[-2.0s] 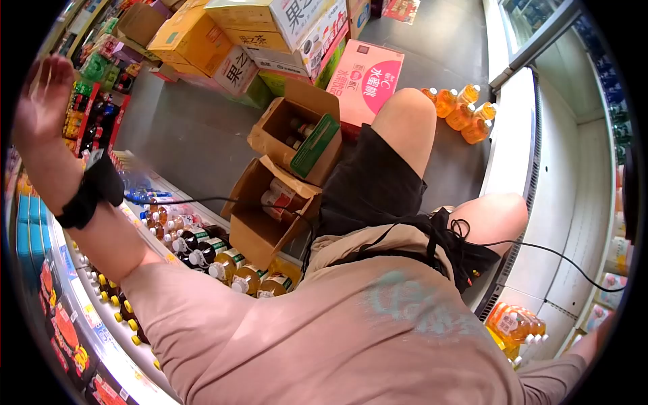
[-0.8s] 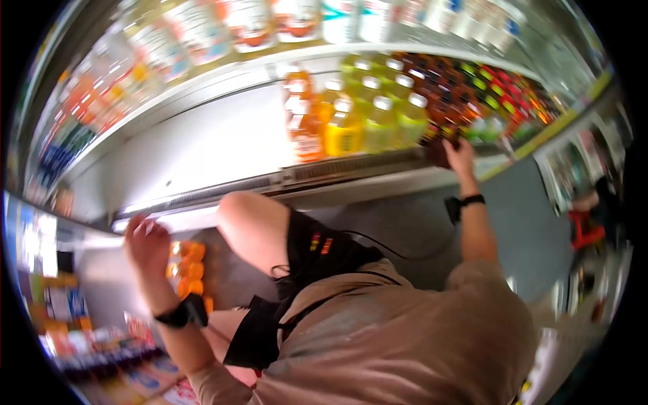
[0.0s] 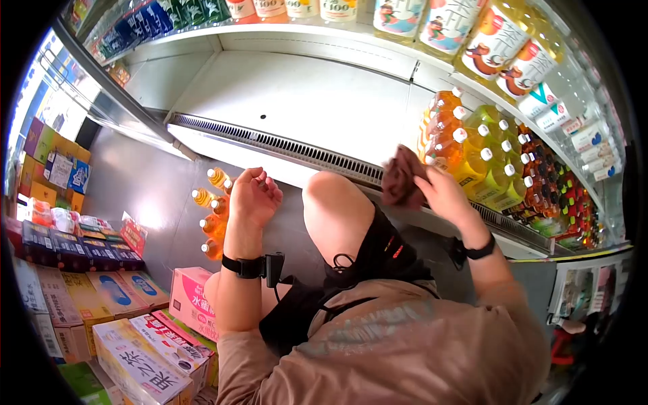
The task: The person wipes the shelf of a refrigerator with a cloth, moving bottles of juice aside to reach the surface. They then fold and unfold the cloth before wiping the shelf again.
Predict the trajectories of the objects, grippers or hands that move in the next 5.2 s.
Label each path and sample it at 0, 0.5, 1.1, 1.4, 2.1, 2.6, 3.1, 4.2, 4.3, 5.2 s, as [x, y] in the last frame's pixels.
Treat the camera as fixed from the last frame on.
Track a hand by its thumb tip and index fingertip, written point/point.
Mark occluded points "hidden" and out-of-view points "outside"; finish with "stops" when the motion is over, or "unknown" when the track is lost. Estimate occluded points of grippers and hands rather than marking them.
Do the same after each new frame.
dark brown cloth: [402, 178] [368, 138] [359, 120] [361, 141] [379, 90] [373, 109] [363, 131] [366, 137] stops
left hand: [258, 169]/[261, 176] [206, 170]/[209, 174] [212, 159]/[214, 164] [207, 162]/[211, 163] [201, 160]/[205, 160] [204, 159]/[206, 160] [202, 162]/[205, 164] [206, 156]/[208, 157] [205, 156]/[207, 158] [162, 178]/[166, 182]
right hand: [419, 180]/[423, 170] [384, 115]/[388, 123] [376, 116]/[386, 117] [351, 137]/[362, 124] [374, 81]/[390, 75] [362, 104]/[381, 95] [354, 133]/[376, 120] [413, 63]/[420, 61] [414, 56]/[421, 52] [229, 216]/[226, 214]

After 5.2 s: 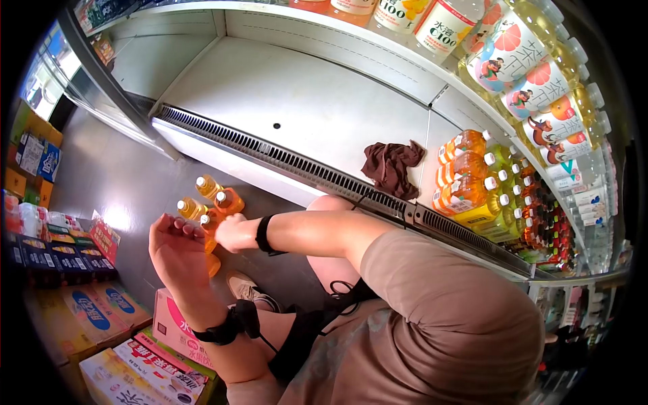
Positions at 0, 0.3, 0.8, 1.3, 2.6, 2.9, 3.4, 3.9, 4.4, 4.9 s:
dark brown cloth: [392, 167] [392, 167] [387, 166] [313, 134] [264, 118] [262, 118] [346, 153] [261, 117] [270, 128] [309, 140]
left hand: [162, 214]/[168, 221] [173, 207]/[179, 208] [169, 211]/[176, 210] [187, 193]/[195, 195] [172, 208]/[178, 208] [168, 210]/[174, 213] [168, 215]/[174, 216] [162, 219]/[168, 220] [160, 216]/[167, 218] [163, 221]/[169, 223]
right hand: [232, 244]/[227, 240] [235, 231]/[229, 223] [377, 160]/[390, 142] [296, 136]/[303, 112] [247, 122]/[250, 98] [254, 126]/[254, 102] [353, 169]/[347, 138] [251, 122]/[256, 94] [282, 136]/[264, 118] [306, 144]/[309, 118]

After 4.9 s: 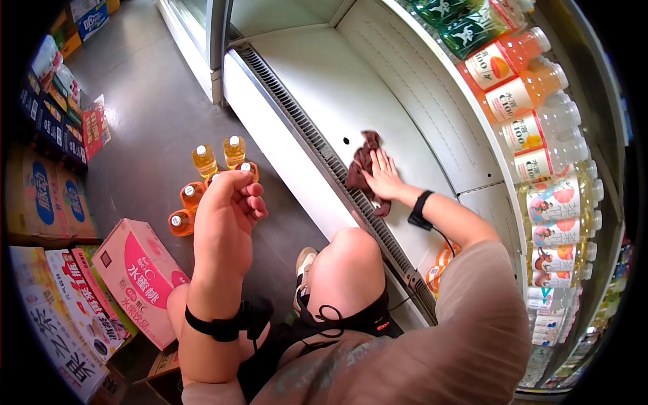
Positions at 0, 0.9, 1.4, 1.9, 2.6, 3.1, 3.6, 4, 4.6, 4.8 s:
dark brown cloth: [367, 171] [352, 157] [334, 131] [308, 98] [350, 155] [315, 100] [352, 142] [317, 102] [424, 189] [414, 162]
left hand: [241, 170]/[247, 178] [239, 172]/[246, 175] [228, 177]/[235, 180] [236, 169]/[242, 173] [226, 180]/[232, 184] [226, 173]/[232, 178] [231, 184]/[236, 188] [237, 175]/[242, 180] [256, 176]/[262, 183] [235, 178]/[242, 185]
right hand: [362, 172]/[374, 151] [358, 170]/[355, 148] [321, 130]/[319, 110] [296, 98]/[293, 84] [341, 157]/[334, 136] [304, 101]/[303, 84] [341, 141]/[336, 122] [307, 103]/[304, 87] [420, 176]/[430, 172] [408, 146]/[417, 144]

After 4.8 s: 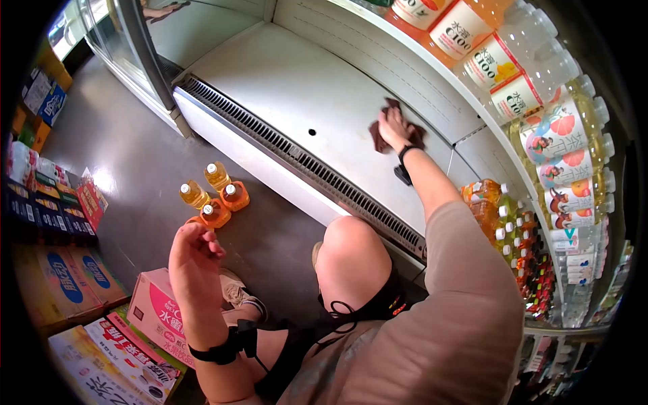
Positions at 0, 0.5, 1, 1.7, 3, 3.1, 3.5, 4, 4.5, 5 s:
dark brown cloth: [393, 128] [336, 95] [423, 147] [385, 105] [418, 139] [438, 153] [438, 156] [417, 144] [416, 143] [408, 146]
left hand: [190, 224]/[199, 228] [217, 198]/[223, 201] [239, 185]/[246, 189] [227, 192]/[234, 196] [251, 177]/[258, 183] [254, 176]/[261, 182] [250, 178]/[257, 183] [264, 170]/[271, 174] [272, 168]/[279, 172] [269, 166]/[277, 171]
right hand: [381, 114]/[391, 108] [324, 87]/[328, 75] [420, 133]/[429, 128] [368, 89]/[378, 83] [411, 127]/[418, 118] [428, 136]/[439, 131] [409, 140]/[427, 138] [408, 133]/[413, 123] [406, 132]/[410, 122] [399, 136]/[404, 124]

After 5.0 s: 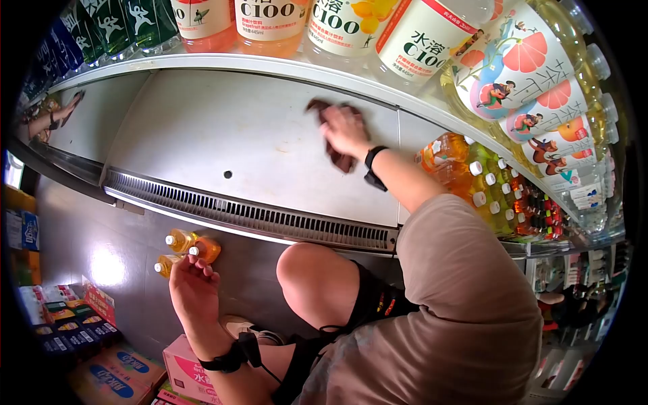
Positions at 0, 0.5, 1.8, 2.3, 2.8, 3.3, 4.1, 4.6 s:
dark brown cloth: [338, 135] [284, 108] hidden [356, 105] [357, 106] [363, 105] [337, 114] [241, 259]
left hand: [181, 257]/[188, 260] [180, 255]/[187, 255] [175, 260]/[183, 264] [173, 263]/[179, 267] [173, 260]/[179, 265] [169, 263]/[176, 268] [166, 267]/[174, 271] [193, 297]/[211, 291]
right hand: [323, 130]/[324, 113] [261, 96]/[270, 83] unknown

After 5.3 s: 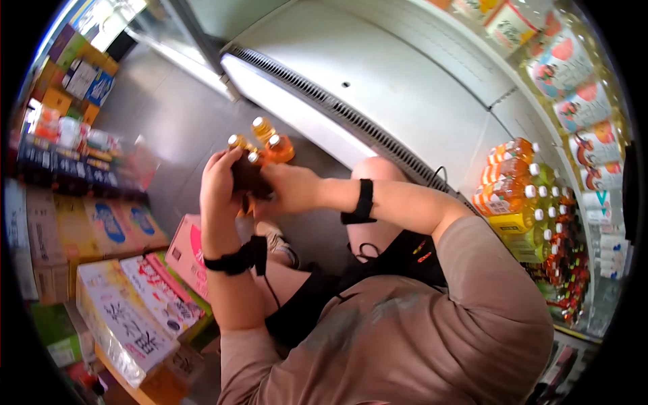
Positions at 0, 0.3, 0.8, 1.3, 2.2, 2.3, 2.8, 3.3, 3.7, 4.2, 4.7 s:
dark brown cloth: [249, 176] [257, 157] [266, 149] [272, 146] [271, 142] [271, 146] [272, 143] [281, 149] [285, 159] [263, 144] [240, 143]
left hand: [236, 149]/[241, 148] [220, 148]/[218, 144] [237, 141]/[235, 138] [234, 137]/[232, 136] [225, 133]/[222, 130] [218, 130]/[216, 128] [225, 133]/[221, 131] [234, 136]/[231, 134] [243, 143]/[243, 140] [219, 137]/[215, 134] [208, 137]/[209, 135]
right hand: [264, 206]/[264, 177] [274, 137]/[265, 132] [288, 120]/[278, 114] [295, 114]/[286, 109] [291, 108]/[287, 101] [290, 110]/[287, 103] [290, 106]/[289, 102] [297, 116]/[293, 110] [300, 135]/[297, 132] [297, 136]/[297, 133] [265, 146]/[268, 144]

